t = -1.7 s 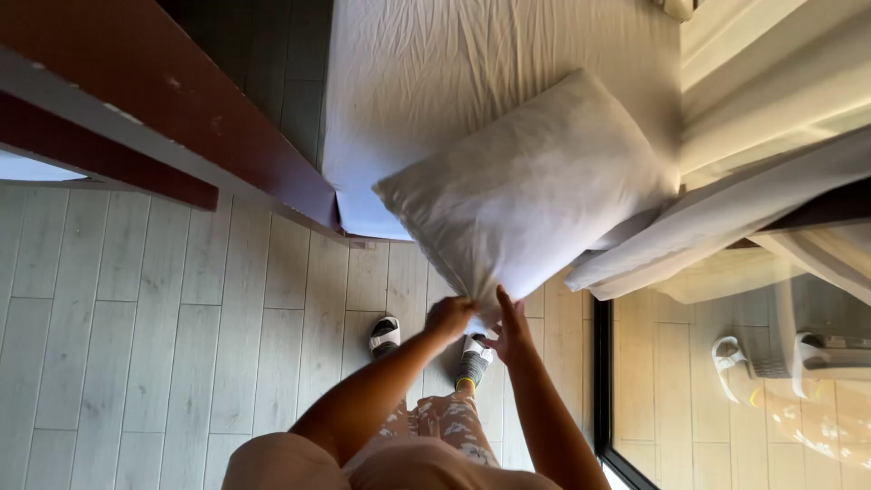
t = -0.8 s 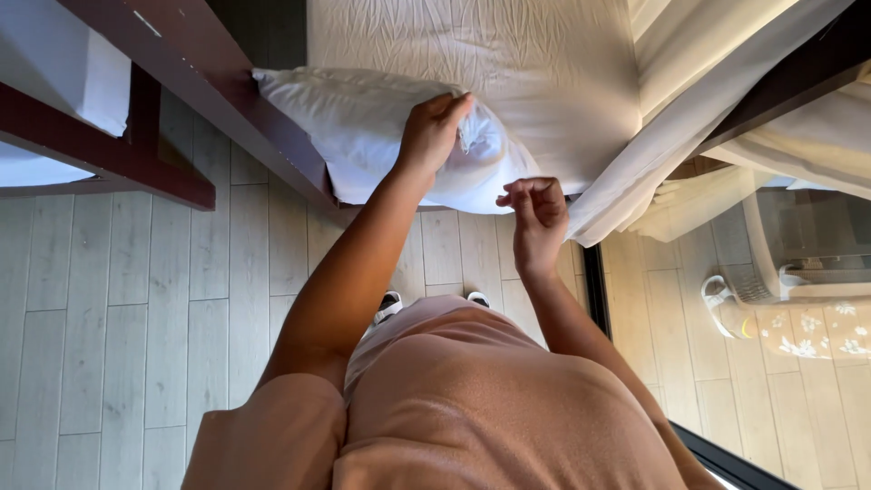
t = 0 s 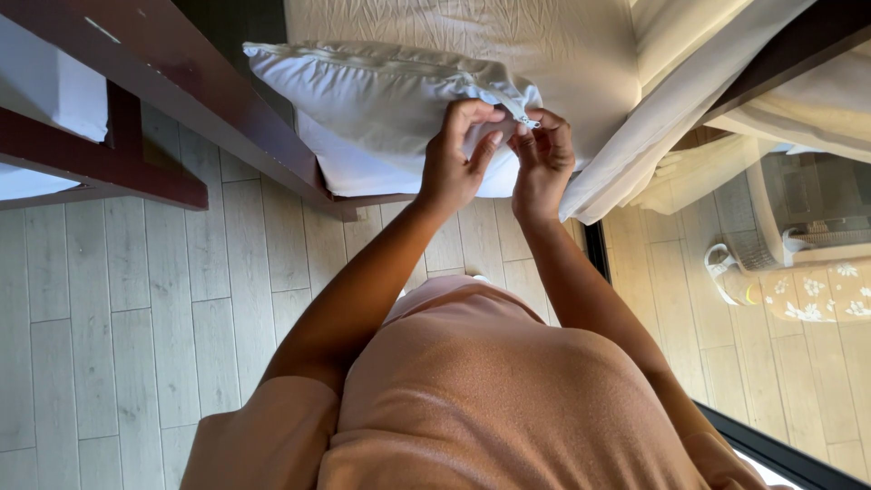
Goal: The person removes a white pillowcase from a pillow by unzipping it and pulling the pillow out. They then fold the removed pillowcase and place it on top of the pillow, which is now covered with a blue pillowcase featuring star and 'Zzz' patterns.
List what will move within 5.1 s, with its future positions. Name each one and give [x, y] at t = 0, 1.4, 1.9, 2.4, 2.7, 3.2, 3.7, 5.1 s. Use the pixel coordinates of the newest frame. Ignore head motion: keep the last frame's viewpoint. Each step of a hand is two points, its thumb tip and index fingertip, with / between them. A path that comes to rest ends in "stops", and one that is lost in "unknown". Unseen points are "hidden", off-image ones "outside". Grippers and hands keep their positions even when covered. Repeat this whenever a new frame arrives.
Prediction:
white zippered pillowcase: [395, 106] [388, 121] [382, 128] [382, 128] [383, 133] [390, 134] [401, 134] [455, 140]
left hand: [498, 132]/[489, 109] [508, 141]/[499, 136] [470, 120]/[463, 125] [449, 126]/[440, 123] [437, 122]/[431, 125] [425, 116]/[418, 120] [415, 108]/[406, 111] [350, 87]/[342, 87]
right hand: [519, 129]/[528, 117] [508, 150]/[514, 139] [507, 151]/[512, 145] [520, 145]/[524, 140] [519, 150]/[524, 146] [521, 154]/[524, 150] [531, 156]/[533, 149] [592, 157]/[595, 153]

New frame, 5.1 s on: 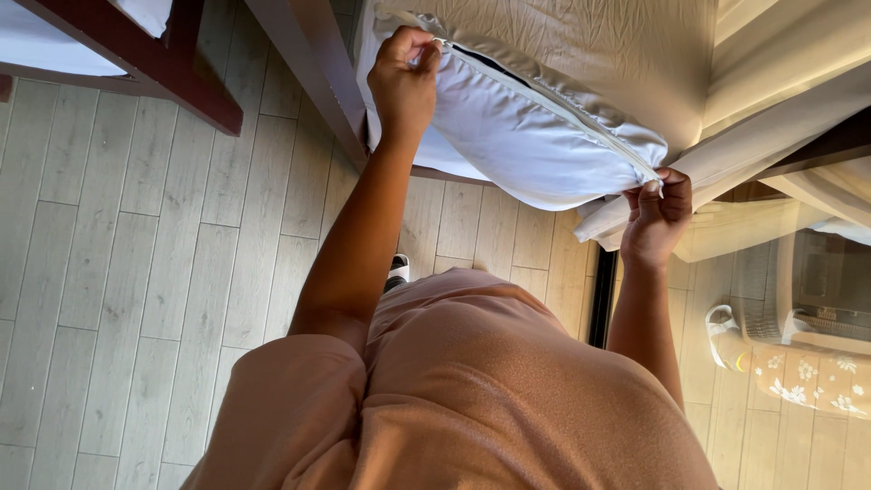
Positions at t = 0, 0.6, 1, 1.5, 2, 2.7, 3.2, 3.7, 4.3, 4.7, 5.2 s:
white zippered pillowcase: [524, 125] [546, 133] [546, 141] [550, 156] [587, 153] [587, 196] [576, 219] [572, 226] stops
blue pillow with star and Zzz pattern: [501, 71] [521, 76] [528, 86] [538, 114] [592, 112] [623, 166] [609, 186] [624, 202] [647, 218] [646, 220] [629, 214]
left hand: [437, 43]/[430, 40] [450, 42]/[443, 34] [426, 29]/[423, 26] [402, 25]/[402, 29] [445, 2]/[444, 3] [549, 54]/[554, 53] [598, 81]/[598, 86] [610, 142]/[611, 96] [633, 150]/[649, 105] [633, 132]/[628, 122] [616, 144]/[626, 119]
right hand: [651, 179]/[656, 177] [668, 198]/[673, 195] [670, 210]/[674, 209] [687, 214]/[693, 216] [741, 228]/[745, 230] [612, 150]/[642, 123] [595, 163]/[630, 142] [574, 163]/[620, 143] [602, 157]/[668, 124] [598, 159]/[660, 128] [588, 166]/[652, 139]

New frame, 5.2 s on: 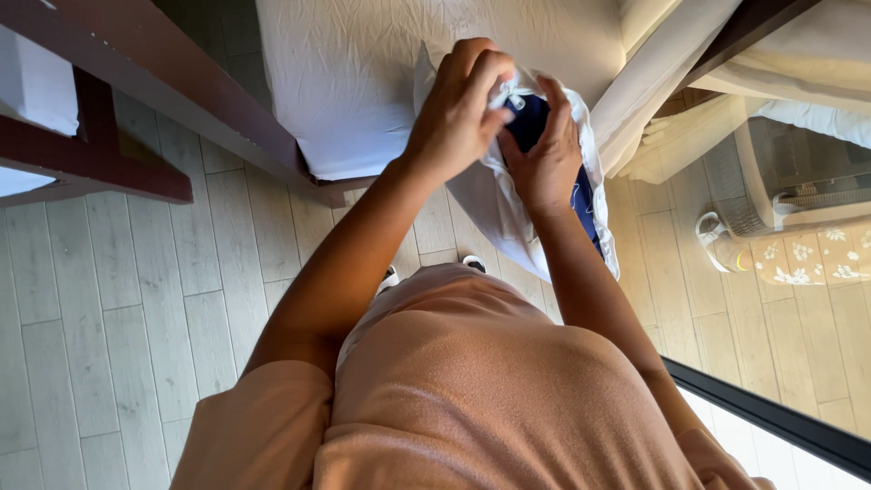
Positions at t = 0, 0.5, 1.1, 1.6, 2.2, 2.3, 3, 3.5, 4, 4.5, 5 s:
white zippered pillowcase: [504, 193] [490, 196] [482, 182] [472, 141] [462, 124] [445, 107] [411, 76] [431, 82] [423, 80] [416, 94] [421, 92]
blue pillow with star and Zzz pattern: [551, 163] [515, 157] [503, 119] [529, 108] [490, 65] [487, 62] [431, 33] [421, 40] [412, 52] [444, 52] [492, 61]
left hand: [507, 101]/[502, 75] [455, 96]/[467, 91] [468, 148]/[438, 126] [512, 158]/[494, 165] [481, 134]/[447, 93] [478, 170]/[442, 116] [490, 126]/[506, 71] [488, 111]/[488, 71] [469, 134]/[463, 118] [479, 111]/[473, 105] [518, 154]/[515, 144]
right hand: [499, 128]/[545, 84] [500, 159]/[517, 146] [497, 89]/[528, 83] [518, 58]/[556, 35] [524, 122]/[544, 114] [523, 89]/[534, 87] [501, 99]/[537, 95] [542, 93]/[539, 96] [549, 92]/[527, 81] [549, 134]/[538, 129] [466, 108]/[508, 35]

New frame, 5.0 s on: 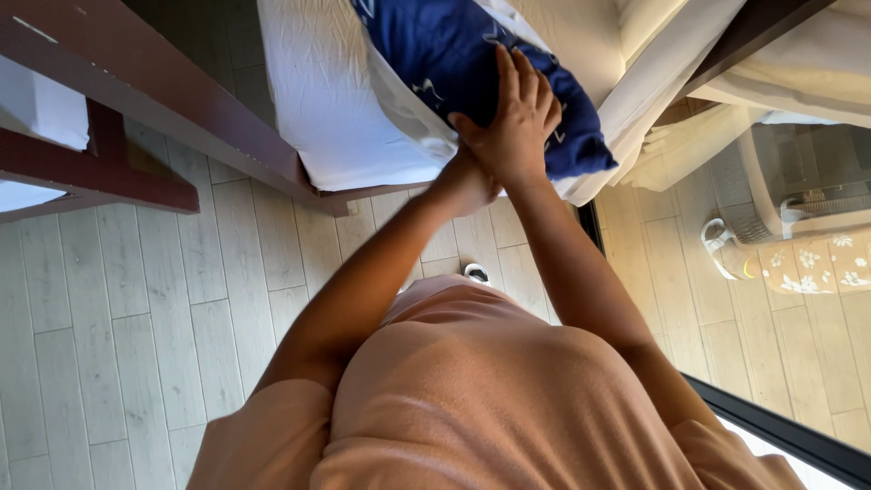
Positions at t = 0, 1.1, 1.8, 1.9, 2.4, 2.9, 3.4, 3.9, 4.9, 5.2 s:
white zippered pillowcase: [415, 109] [452, 156] [468, 156] [467, 149] [470, 144] [468, 133] [475, 127] [465, 135] [507, 62] [440, 85]
blue pillow with star and Zzz pattern: [483, 79] [527, 135] [551, 161] [555, 179] [566, 215] [552, 230] [512, 220] [489, 245] [507, 168] [492, 215]
left hand: [512, 169]/[508, 158] [423, 80]/[419, 82] [455, 97]/[459, 109] [454, 105]/[453, 116] [525, 139]/[517, 125] [503, 157]/[481, 158] [444, 125]/[433, 126] [482, 168]/[477, 168] [426, 150]/[421, 142] [464, 173]/[459, 164]
right hand: [459, 125]/[499, 54] [541, 167]/[552, 135] [519, 122]/[550, 102] [533, 144]/[552, 121] [548, 186]/[555, 172] [527, 220]/[533, 203] [485, 239]/[491, 245] [508, 246]/[522, 223] [578, 132]/[610, 74] [496, 199]/[502, 161]

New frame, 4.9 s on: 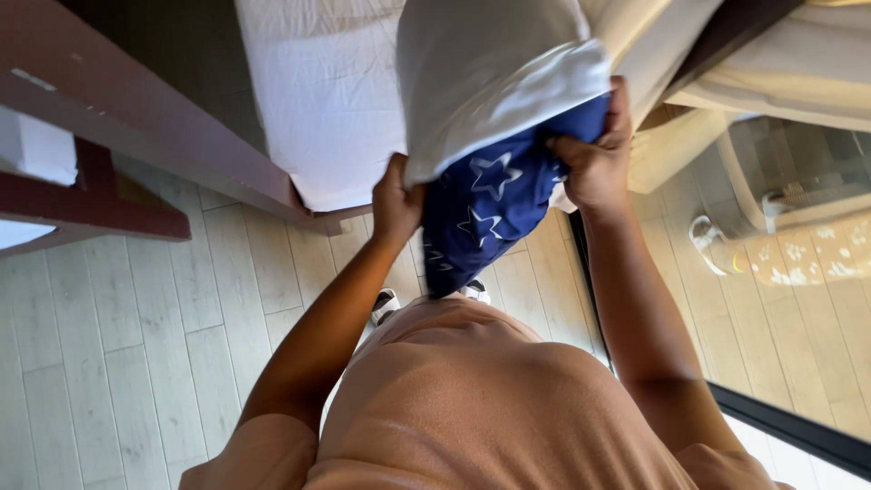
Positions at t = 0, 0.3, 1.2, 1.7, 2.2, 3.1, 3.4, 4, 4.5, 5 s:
white zippered pillowcase: [490, 82] [426, 107] [453, 133] [438, 131] [400, 131] [405, 159] [400, 141] [353, 136] [313, 130] [359, 140]
blue pillow with star and Zzz pattern: [497, 184] [485, 229] [499, 217] [465, 236] [493, 216] [515, 211] [498, 224] [452, 228] [462, 196] [517, 239]
left hand: [416, 170]/[411, 162] [455, 190]/[450, 182] [465, 147]/[456, 139] [422, 191]/[421, 148] [437, 147]/[443, 136] [431, 183]/[440, 183] [454, 176]/[426, 154] [435, 123]/[422, 102] [386, 60]/[381, 90] [435, 156]/[454, 176]
right hand: [562, 146]/[589, 90] [488, 213]/[491, 176] [516, 221]/[536, 192] [476, 261]/[484, 230] [448, 269]/[431, 249] [560, 135]/[563, 122] [535, 200]/[542, 168] [484, 241]/[499, 226] [519, 265]/[521, 236] [561, 255]/[551, 251]

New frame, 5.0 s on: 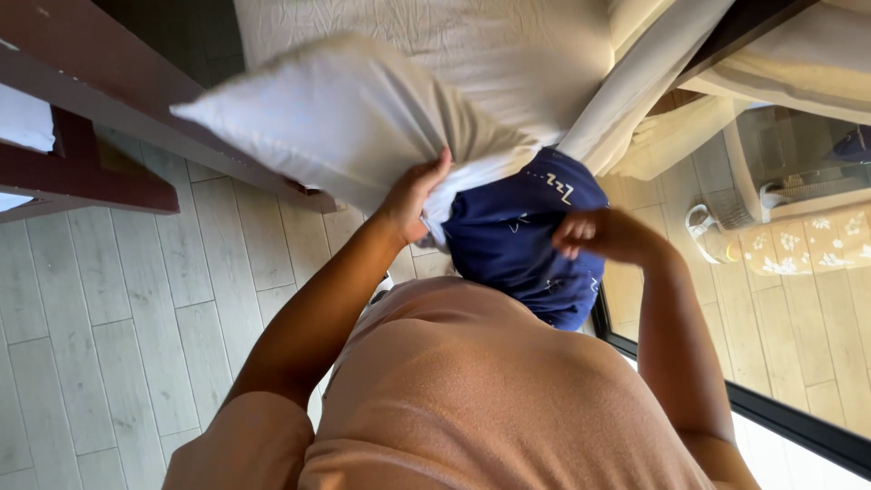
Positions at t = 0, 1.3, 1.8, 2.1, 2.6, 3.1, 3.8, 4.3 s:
white zippered pillowcase: [361, 122] [474, 117] [444, 90] [403, 98] [381, 98] [353, 100] [383, 146] [374, 142]
blue pillow with star and Zzz pattern: [524, 234] [559, 237] [547, 222] [535, 226] [521, 228] [518, 217] [540, 275] [527, 263]
left hand: [442, 143]/[461, 165] [522, 183]/[503, 176] [439, 116]/[425, 119] [471, 127]/[456, 129] [498, 136]/[469, 88] [446, 71]/[428, 89] [432, 190]/[463, 191] [412, 208]/[441, 205]
right hand: [567, 250]/[557, 245] [589, 182]/[595, 168] [527, 192]/[548, 171] [491, 217]/[528, 222] [483, 227]/[523, 232] [486, 255]/[513, 251] [574, 173]/[560, 171] [550, 185]/[557, 206]

